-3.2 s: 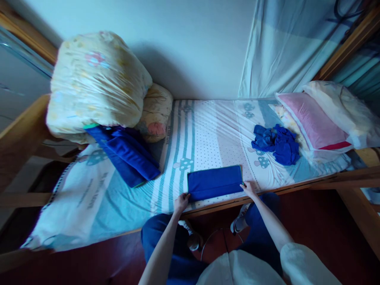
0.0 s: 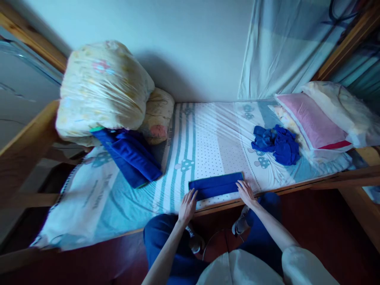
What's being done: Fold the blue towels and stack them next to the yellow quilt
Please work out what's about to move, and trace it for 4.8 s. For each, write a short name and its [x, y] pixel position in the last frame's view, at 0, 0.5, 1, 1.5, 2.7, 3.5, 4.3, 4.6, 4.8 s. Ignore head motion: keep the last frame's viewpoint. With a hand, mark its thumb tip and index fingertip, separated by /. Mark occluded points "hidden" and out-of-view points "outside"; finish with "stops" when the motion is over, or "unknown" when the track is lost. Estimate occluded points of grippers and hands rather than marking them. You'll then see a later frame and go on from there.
blue towel with green trim: [216, 186] [216, 186] [218, 195] [216, 189] [217, 189] [216, 191] [212, 184] [180, 180] [140, 175]
left hand: [195, 199]/[196, 190] [193, 200]/[202, 188] [191, 209]/[199, 199] [191, 193]/[191, 191] [190, 192]/[188, 192] [196, 191]/[194, 188] [197, 200]/[198, 186] [185, 194]/[182, 185] [168, 186]/[162, 182]
right hand: [239, 188]/[235, 182] [239, 189]/[233, 183] [242, 196]/[235, 191] [238, 183]/[239, 181] [239, 182]/[241, 180] [233, 181]/[235, 188] unknown

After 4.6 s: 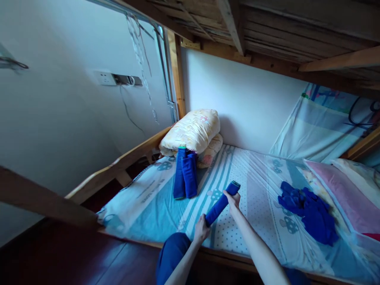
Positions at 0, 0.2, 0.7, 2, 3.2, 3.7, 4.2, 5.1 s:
blue towel with green trim: [220, 205] [205, 189] [188, 179] [171, 181] [176, 177] stops
blue towel with white tag: [291, 196] [291, 196] [291, 196] [291, 196] hidden hidden [251, 247] [255, 261]
left hand: [207, 226]/[207, 215] [199, 210]/[195, 203] [186, 194]/[178, 190] [186, 197]/[176, 190] unknown
right hand: [224, 190]/[227, 190] [198, 177]/[203, 176] [168, 173]/[175, 169] [225, 212]/[230, 207] unknown

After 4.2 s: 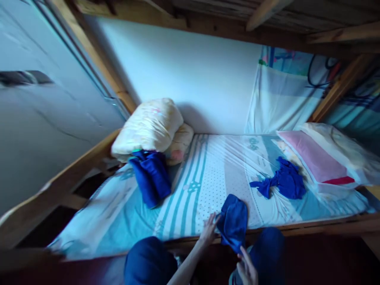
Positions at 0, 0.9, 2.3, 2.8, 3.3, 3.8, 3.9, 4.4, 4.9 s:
blue towel with white tag: [233, 222] outside outside outside outside outside outside outside outside
left hand: [216, 236]/[221, 216] [231, 281]/[244, 275] [171, 283]/[173, 276] [139, 257]/[150, 245] [114, 260]/[132, 247] [87, 271]/[110, 259] unknown
right hand: [239, 259]/[237, 245] [237, 283]/[235, 269] [280, 278]/[267, 270] [292, 269]/[280, 267] [277, 279]/[287, 282] [290, 284]/[295, 281] [292, 279]/[297, 275] [295, 256]/[299, 256] [298, 239]/[299, 246]

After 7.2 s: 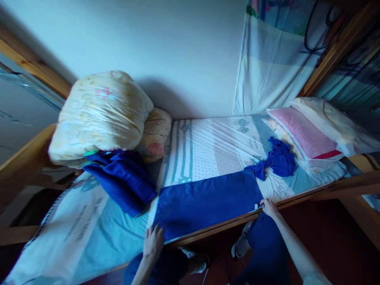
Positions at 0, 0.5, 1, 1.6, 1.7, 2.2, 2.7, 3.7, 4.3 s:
blue towel with white tag: [209, 203] [208, 192] [203, 190] [205, 191] [205, 189] [204, 180] [205, 178] stops
right hand: [264, 204]/[259, 203] [258, 172]/[252, 168] [244, 171]/[245, 172] [250, 168]/[250, 170] [251, 165]/[251, 167] [207, 185]/[207, 178] [216, 181]/[216, 172] [230, 170]/[233, 162] [230, 187]/[232, 177]

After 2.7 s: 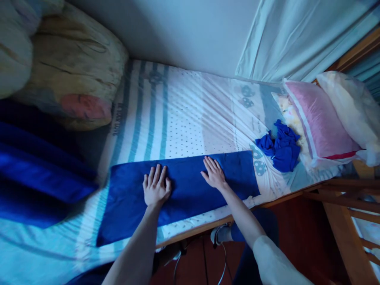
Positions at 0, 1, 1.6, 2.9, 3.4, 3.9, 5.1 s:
left hand: [169, 179]/[166, 166] [169, 179]/[166, 166] [171, 179]/[167, 166] [168, 179]/[165, 166] [213, 186]/[212, 173] [147, 201]/[148, 186] [157, 181]/[153, 168]
right hand: [202, 172]/[203, 159] [224, 159]/[228, 149] [221, 181]/[224, 168] [207, 185]/[208, 171] stops

